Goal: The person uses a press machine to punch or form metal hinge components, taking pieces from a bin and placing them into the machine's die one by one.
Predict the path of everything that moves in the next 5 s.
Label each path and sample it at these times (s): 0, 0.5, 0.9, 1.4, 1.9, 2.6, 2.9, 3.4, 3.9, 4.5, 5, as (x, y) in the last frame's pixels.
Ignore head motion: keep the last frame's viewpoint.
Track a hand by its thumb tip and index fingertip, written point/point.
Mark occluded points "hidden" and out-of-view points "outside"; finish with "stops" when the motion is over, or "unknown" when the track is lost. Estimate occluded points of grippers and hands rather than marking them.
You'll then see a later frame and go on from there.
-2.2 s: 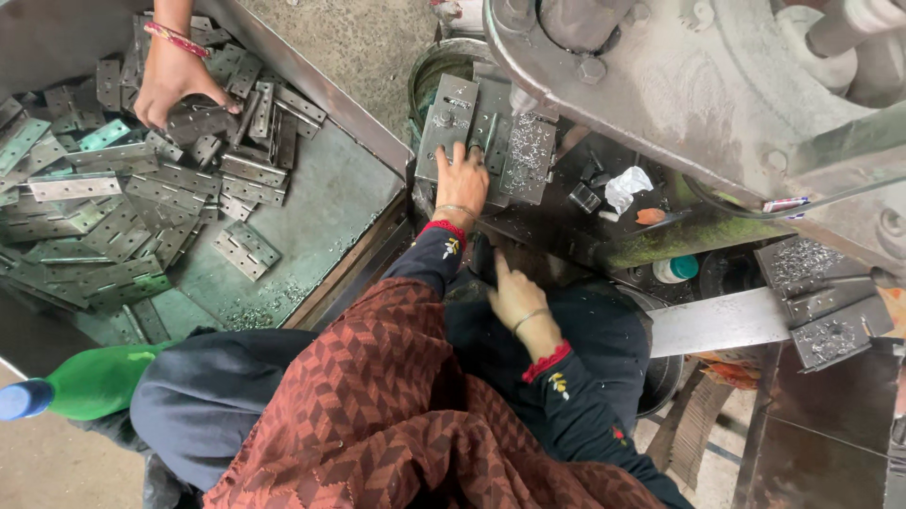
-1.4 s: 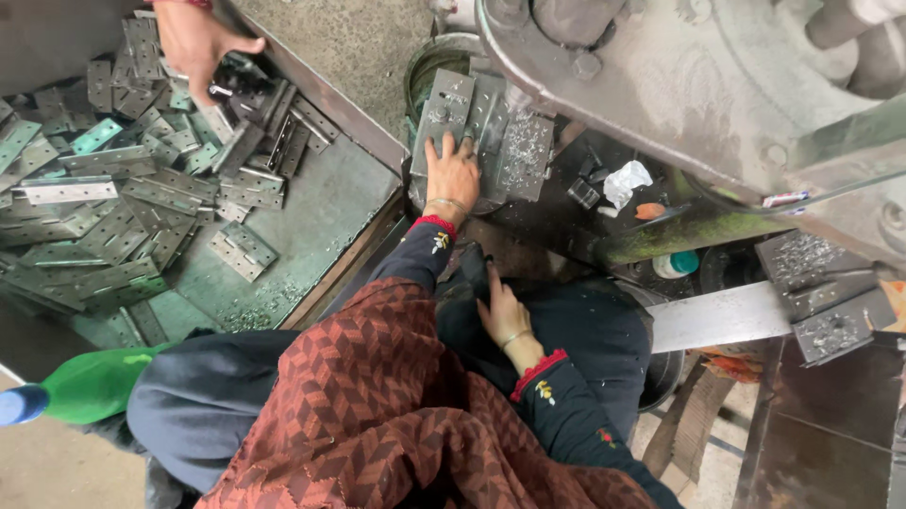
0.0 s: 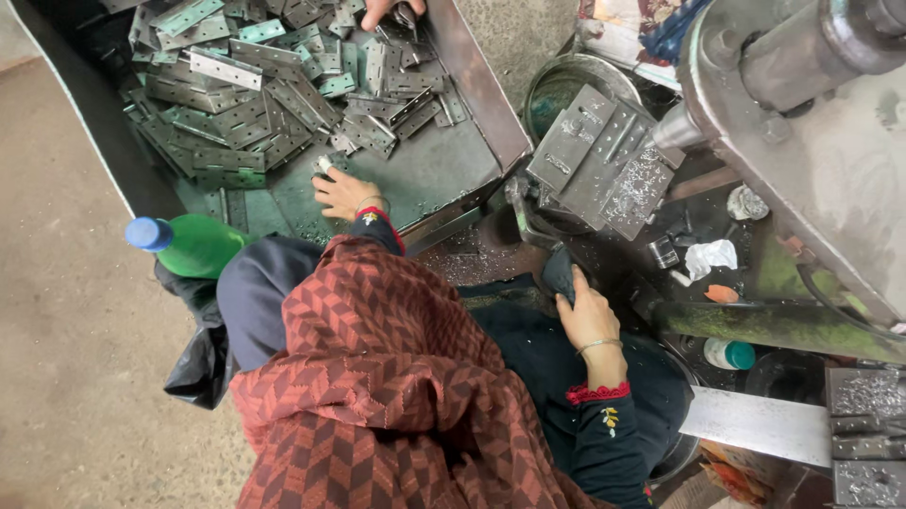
black-wrapped press lever handle: (559, 271) (560, 270) (564, 269) (564, 271) (566, 268) (548, 286) (564, 267) (555, 283) (555, 281) (543, 289) (542, 286)
steel hinge: (612, 139) (612, 139) (612, 139) (612, 139) (624, 138) (636, 125) hidden hidden hidden hidden hidden
steel hinge: (344, 184) (363, 183) (513, 149) (597, 199) (600, 182) (612, 168) (621, 152) (613, 167) (615, 158) (615, 160) (626, 147)
left hand: (355, 184)/(328, 173) (365, 181)/(328, 177) (511, 168)/(510, 142) (575, 221)/(579, 202) (586, 199)/(581, 187) (590, 189)/(586, 183) (592, 181)/(588, 176) (589, 188)/(595, 171) (589, 187)/(588, 175) (590, 187)/(591, 172) (601, 171)/(600, 158)
right hand: (559, 297)/(577, 265) (555, 297)/(575, 266) (556, 298)/(578, 266) (557, 301)/(579, 265) (565, 298)/(584, 262) (537, 318)/(568, 283) (559, 299)/(581, 264) (548, 313)/(574, 277) (546, 308)/(574, 274) (535, 322)/(563, 287) (537, 314)/(563, 283)

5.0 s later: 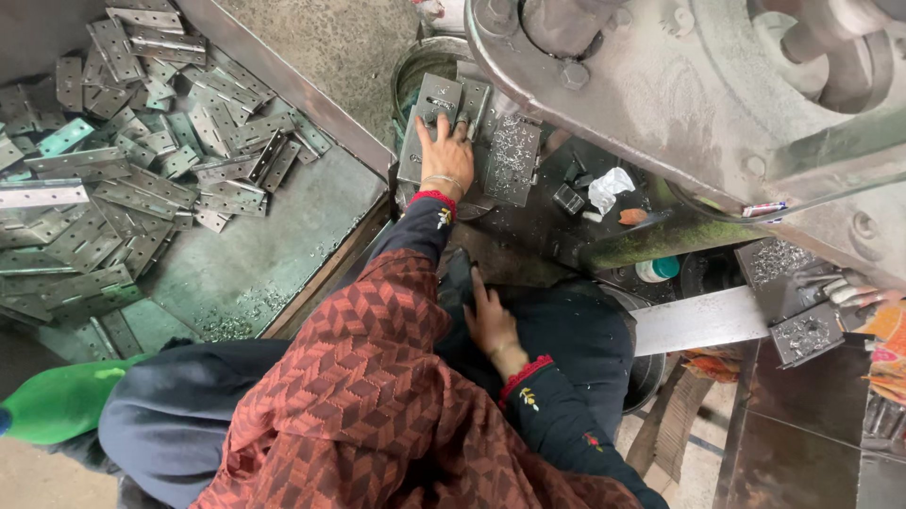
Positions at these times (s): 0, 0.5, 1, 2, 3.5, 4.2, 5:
black-wrapped press lever handle: (457, 279) (465, 260) (461, 265) (464, 261) (458, 275) (463, 274) (460, 253)
steel hinge: (478, 113) (469, 134) (459, 178) (459, 174) (471, 123) (474, 110) (469, 110)
left hand: (466, 146)/(461, 132) (456, 174)/(454, 156) (440, 208)/(441, 192) (451, 201)/(445, 170) (459, 154)/(457, 138) (461, 158)/(462, 133) (268, 179)/(252, 158)
right hand: (465, 306)/(476, 266) (469, 287)/(479, 247) (466, 295)/(475, 253) (471, 213)/(472, 199) (460, 306)/(476, 265) (462, 310)/(481, 268) (470, 281)/(476, 248)

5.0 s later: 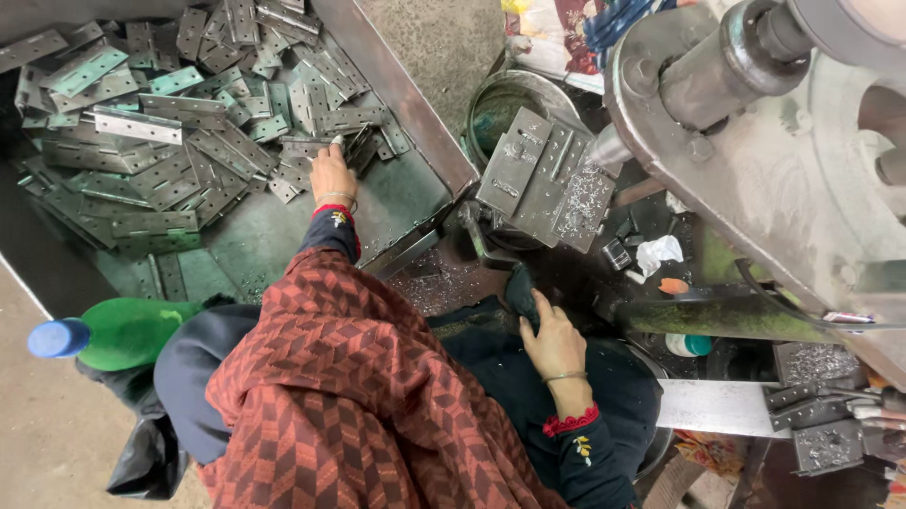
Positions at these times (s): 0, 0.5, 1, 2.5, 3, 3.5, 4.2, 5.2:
black-wrapped press lever handle: (521, 290) (522, 295) (519, 302) (520, 303) (520, 300) (523, 297) (511, 306) (513, 302)
steel hinge: (561, 154) (561, 154) (561, 154) (561, 154) (561, 154) (562, 153) (564, 147) (566, 135)
steel hinge: (360, 150) (378, 169) (388, 163) (461, 161) (539, 212) (541, 207) (544, 194) (548, 182)
left hand: (345, 168)/(337, 146) (360, 191)/(348, 171) (379, 187)/(364, 163) (428, 172)/(418, 146) (507, 221)/(511, 192) (525, 230)/(520, 218) (530, 217)/(525, 205) (531, 204)/(532, 191)
right hand: (522, 319)/(535, 289) (521, 322)/(534, 294) (517, 331)/(531, 299) (514, 333)/(528, 301) (514, 333)/(529, 299) (514, 332)/(534, 294) (502, 341)/(531, 299) (502, 338)/(526, 299)

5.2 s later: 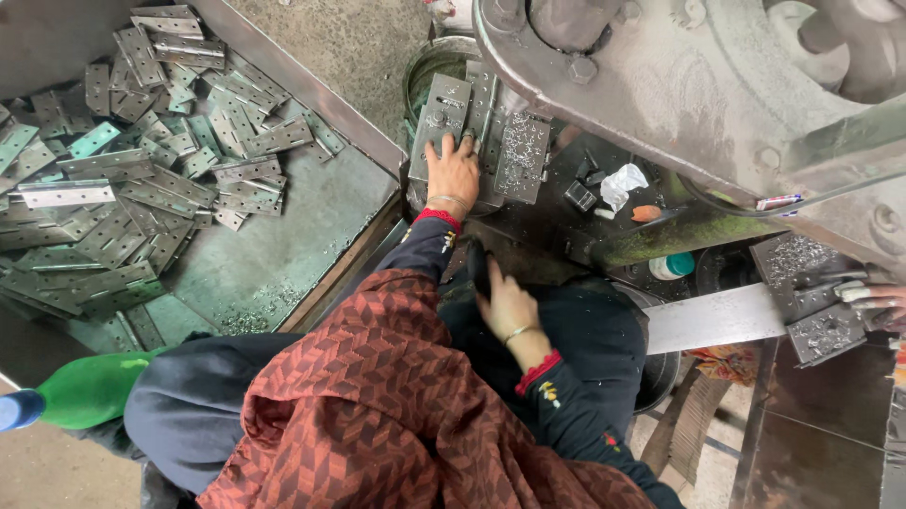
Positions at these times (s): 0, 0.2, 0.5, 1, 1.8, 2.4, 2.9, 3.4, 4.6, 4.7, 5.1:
steel hinge: (481, 137) (485, 129) (486, 124) (486, 116) (476, 142) (468, 179) (479, 180) (474, 164) (477, 146) (477, 143) (480, 125)
left hand: (471, 164)/(472, 150) (469, 164)/(470, 147) (474, 150)/(470, 142) (472, 162)/(472, 145) (465, 182)/(464, 165) (459, 209)/(462, 188) (431, 194)/(435, 166) (464, 194)/(462, 177) (472, 178)/(466, 168) (471, 176)/(465, 165) (470, 162)/(465, 151)
right hand: (478, 302)/(492, 258) (476, 307)/(494, 263) (479, 291)/(495, 252) (480, 289)/(498, 247) (470, 281)/(492, 246) (478, 277)/(494, 247) (504, 204)/(513, 187) (481, 244)/(484, 217) (481, 300)/(498, 256) (484, 295)/(499, 251) (477, 302)/(493, 258)

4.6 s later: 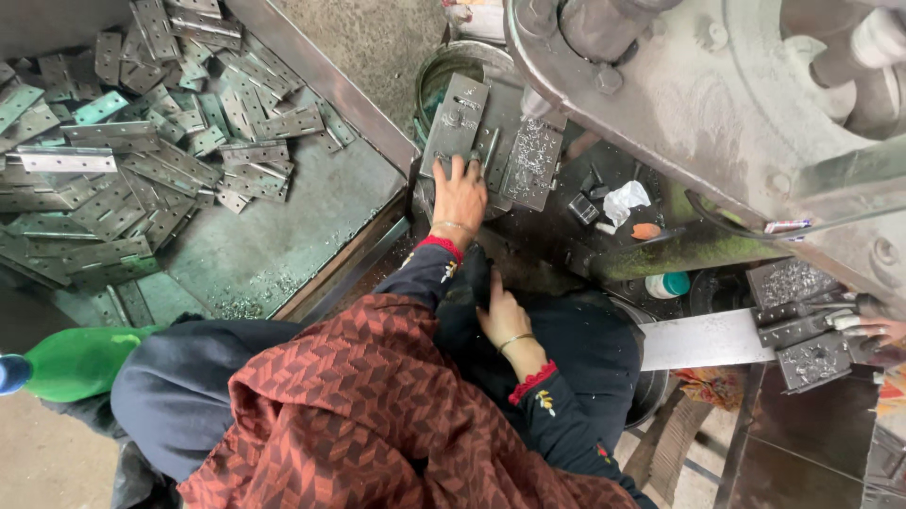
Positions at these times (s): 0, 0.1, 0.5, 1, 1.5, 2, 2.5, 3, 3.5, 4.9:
black-wrapped press lever handle: (477, 274) (481, 266) (474, 272) (471, 277) (470, 274) (484, 259) (474, 251) (477, 251) (482, 262) (476, 269)
steel hinge: (488, 153) (489, 149) (493, 133) (497, 124) (501, 108) (498, 114) (498, 114) (498, 114) (498, 114) (503, 97)
steel hinge: (258, 178) (258, 178) (258, 178) (258, 178) (258, 178) (258, 178) (243, 175) (266, 196) (486, 173) (490, 149)
left hand: (481, 184)/(476, 173) (480, 181)/(475, 170) (481, 167)/(476, 156) (482, 157)/(479, 142) (486, 152)/(485, 134) (365, 170)/(354, 142) (264, 186)/(223, 194) (282, 194)/(247, 204) (477, 195)/(474, 176) (482, 183)/(474, 178)
right hand: (479, 305)/(499, 262) (483, 300)/(501, 258) (475, 306)/(495, 264) (471, 305)/(490, 267) (471, 299)/(490, 264) (486, 281)/(496, 249) (482, 274)/(486, 242) (483, 275)/(487, 242) (487, 284)/(493, 253) (479, 299)/(492, 263)

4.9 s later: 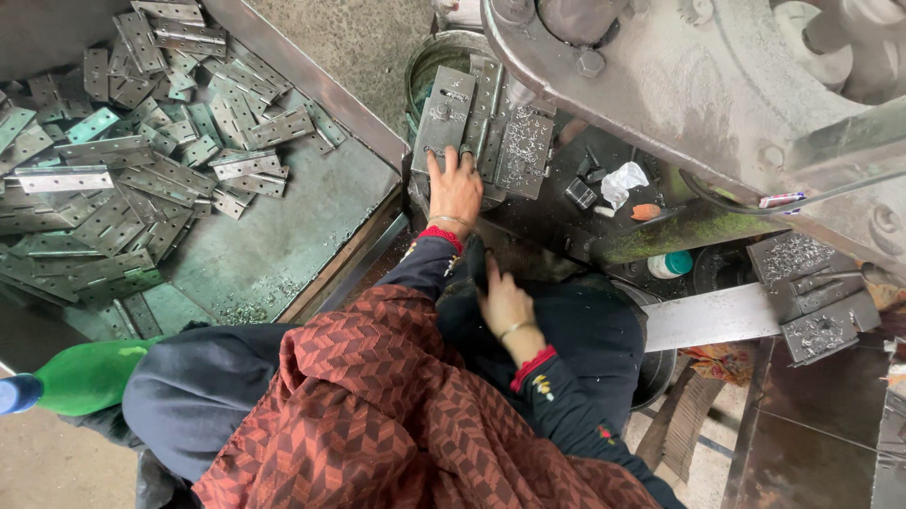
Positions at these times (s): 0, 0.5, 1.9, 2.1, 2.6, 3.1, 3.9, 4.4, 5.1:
steel hinge: (481, 143) (485, 134) (492, 108) (488, 113) (474, 179) (473, 204) (478, 166) (479, 147) (487, 127)
left hand: (476, 177)/(468, 172) (478, 160)/(472, 153) (480, 147)/(477, 133) (475, 153)/(472, 140) (460, 218)/(464, 195) (461, 207)/(466, 185) (468, 200)/(467, 179) (470, 178)/(466, 162) (475, 154)/(473, 135)
right hand: (480, 293)/(491, 256) (474, 282)/(492, 249) (470, 295)/(489, 260) (473, 285)/(490, 252) (466, 289)/(486, 254) (488, 252)/(508, 217) (487, 231)/(484, 203) (473, 305)/(493, 261) (481, 289)/(496, 250)

